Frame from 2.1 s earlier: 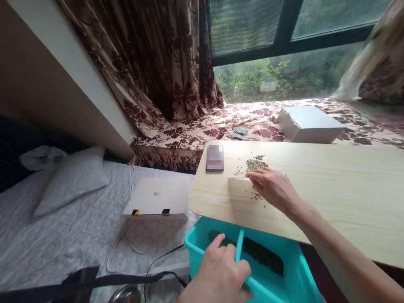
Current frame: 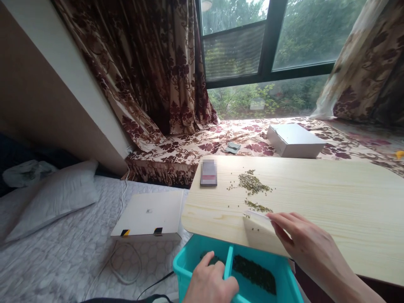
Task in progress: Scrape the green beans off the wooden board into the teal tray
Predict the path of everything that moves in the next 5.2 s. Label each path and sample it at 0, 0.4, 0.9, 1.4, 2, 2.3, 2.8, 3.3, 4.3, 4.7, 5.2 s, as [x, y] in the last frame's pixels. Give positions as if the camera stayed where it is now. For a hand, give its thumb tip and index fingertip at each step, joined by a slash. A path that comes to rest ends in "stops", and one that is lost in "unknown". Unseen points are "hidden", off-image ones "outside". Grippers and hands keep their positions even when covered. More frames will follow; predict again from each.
white scraper card: [259, 218] [255, 218] [252, 229] [249, 207] [230, 204] [227, 240] [274, 247] [288, 212] [292, 229] [295, 235] [296, 238]
teal two-compartment tray: [239, 272] [235, 275] [235, 281] [231, 279] [221, 274] [220, 270] [242, 277] [246, 279] [251, 286] [251, 289] [252, 289]
small batch of green beans: [258, 207] [258, 207] [258, 207] [258, 207] [258, 207] [258, 207] [258, 207] [258, 207] [258, 219] stops
left hand: [234, 298]/[225, 290] outside/[223, 290] outside/[224, 293] outside/[221, 293] [218, 302]/[213, 285] outside/[212, 285] outside/[232, 291] outside/[235, 293] outside/[240, 302] stops
right hand: [276, 219]/[266, 219] [271, 219]/[261, 218] [270, 227]/[260, 230] [264, 208]/[257, 211] [242, 203]/[237, 206] [243, 230]/[234, 237] [296, 243]/[282, 244] [306, 214]/[294, 213] [316, 235]/[300, 230] [319, 241]/[304, 236] [318, 241]/[303, 238]

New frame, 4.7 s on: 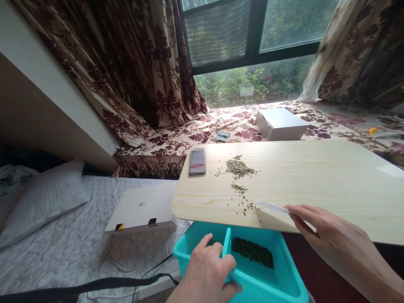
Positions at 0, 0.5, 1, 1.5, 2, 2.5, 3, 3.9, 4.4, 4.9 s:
white scraper card: [275, 210] [276, 212] [276, 211] [268, 210] [263, 212] [273, 215] [272, 216] [244, 198] [234, 203] [268, 210]
teal two-compartment tray: [237, 259] [238, 259] [237, 259] [236, 260] [236, 254] [237, 258] [236, 258] [217, 258] [213, 252] [232, 248]
small batch of green beans: [244, 199] [244, 199] [244, 200] [243, 200] [242, 196] [244, 200] [243, 199] [240, 188] [237, 189] [241, 194]
left hand: [237, 293]/[227, 272] [237, 293]/[227, 273] [238, 293]/[228, 270] [236, 294]/[226, 273] [236, 292]/[226, 270] [236, 293]/[226, 273] [236, 294]/[227, 273] [213, 285]/[208, 273] [210, 277]/[203, 267] [219, 260]/[220, 262]
right hand: [295, 212]/[283, 209] [293, 212]/[282, 211] [294, 214]/[280, 213] [288, 209]/[277, 210] [279, 215]/[268, 215] [293, 217]/[282, 218] [289, 218]/[280, 219] [259, 202]/[252, 203] [245, 203]/[239, 208] [286, 213]/[274, 209]

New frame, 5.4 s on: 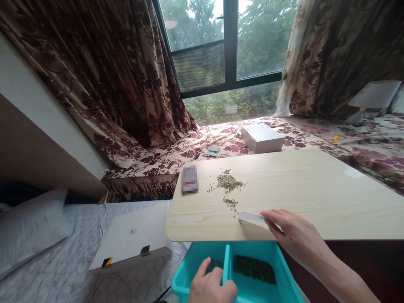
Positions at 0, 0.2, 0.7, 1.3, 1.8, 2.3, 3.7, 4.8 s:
white scraper card: [255, 221] [255, 219] [255, 223] [246, 220] [242, 224] [249, 246] [251, 209] [249, 215]
teal two-compartment tray: [235, 272] [233, 275] [236, 276] [234, 278] [232, 280] [230, 280] [233, 273] [231, 274]
left hand: [219, 288]/[226, 293] [223, 292]/[224, 296] [234, 300]/[228, 296] outside/[226, 299] outside/[224, 295] outside/[222, 294] [227, 291]/[226, 291] [226, 291]/[224, 294]
right hand: [269, 218]/[259, 220] [269, 217]/[259, 218] [271, 219]/[261, 219] [259, 215]/[251, 218] [255, 219]/[247, 224] [263, 236]/[256, 243] [261, 205]/[255, 207] [259, 210]/[252, 210]

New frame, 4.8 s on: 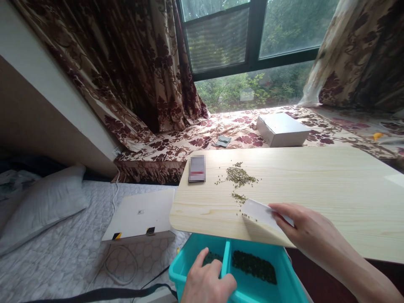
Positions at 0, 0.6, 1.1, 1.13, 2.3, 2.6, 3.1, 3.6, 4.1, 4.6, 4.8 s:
white scraper card: [261, 214] [260, 211] [259, 215] [259, 215] [269, 226] [269, 220] [265, 221] [255, 218] [247, 240] [267, 207] [265, 203]
teal two-compartment tray: [235, 269] [233, 270] [233, 270] [233, 270] [231, 266] [232, 266] [232, 267] [230, 267] [224, 266] [231, 268] [231, 267]
left hand: [228, 286]/[226, 287] outside/[223, 286] outside/[223, 287] outside/[223, 287] [219, 277]/[220, 283] [217, 278]/[221, 283] [227, 284]/[222, 284] [213, 277]/[218, 285] [227, 300]/[216, 286] [216, 280]/[220, 286] [212, 279]/[218, 286]
right hand: [275, 210]/[265, 208] [274, 208]/[264, 207] [273, 212]/[263, 211] [273, 212]/[263, 211] [284, 223]/[272, 219] [284, 218]/[273, 216] [280, 218]/[269, 215] [267, 214]/[257, 212] [264, 238]/[254, 238] [279, 201]/[273, 203] [275, 197]/[271, 201]

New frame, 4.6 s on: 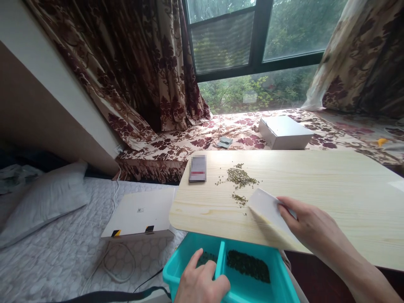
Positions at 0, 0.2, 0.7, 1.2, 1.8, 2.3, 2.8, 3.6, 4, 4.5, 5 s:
white scraper card: [267, 209] [265, 204] [256, 208] [255, 207] [244, 206] [245, 207] [247, 215] [226, 222] [259, 220] [267, 222] [266, 218]
teal two-compartment tray: [229, 269] [229, 268] [229, 266] [229, 268] [224, 266] [224, 266] [223, 265] [212, 266] [214, 266] [227, 270] [227, 271]
small batch of green beans: [240, 199] [240, 199] [239, 204] [238, 204] [235, 211] [236, 205] [237, 198] [237, 198] [237, 198] [239, 203] [239, 203]
left hand: [214, 281]/[218, 287] [210, 279]/[216, 286] [211, 277]/[215, 285] [221, 283]/[217, 286] [211, 276]/[214, 283] [228, 302]/[214, 283] [226, 300]/[212, 283] [210, 298]/[201, 283] [215, 300]/[203, 288] outside/[217, 288] [227, 301]/[217, 287]
right hand: [279, 204]/[274, 205] [276, 199]/[272, 203] [269, 203]/[263, 206] [267, 204]/[261, 206] [255, 202]/[249, 204] [257, 203]/[251, 205] [259, 209]/[252, 211] [238, 216]/[231, 221] [269, 217]/[262, 214] [279, 214]/[272, 216] [277, 212]/[270, 213]

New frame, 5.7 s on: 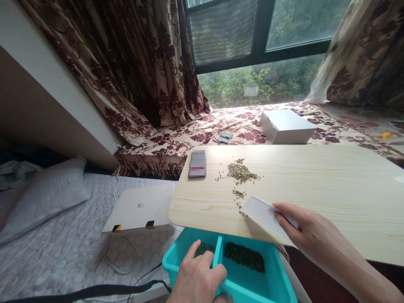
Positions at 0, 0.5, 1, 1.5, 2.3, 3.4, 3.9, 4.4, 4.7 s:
white scraper card: [263, 216] [260, 216] [261, 221] [256, 214] [254, 215] [243, 235] [258, 209] [252, 194] [251, 195]
teal two-compartment tray: [226, 264] [226, 262] [225, 262] [224, 260] [219, 257] [219, 258] [223, 255] [221, 256] [219, 256]
left hand: [226, 294]/[217, 279] [223, 292]/[217, 278] [224, 293]/[216, 278] [224, 289]/[213, 276] [217, 289]/[211, 272] [218, 285]/[211, 274] [209, 265]/[212, 272] unknown
right hand: [277, 211]/[269, 212] [272, 211]/[264, 212] [273, 215]/[265, 213] [267, 206]/[260, 207] [266, 211]/[258, 210] [257, 226]/[249, 232] [267, 199]/[263, 207] [263, 188]/[256, 190] [264, 192]/[256, 192]

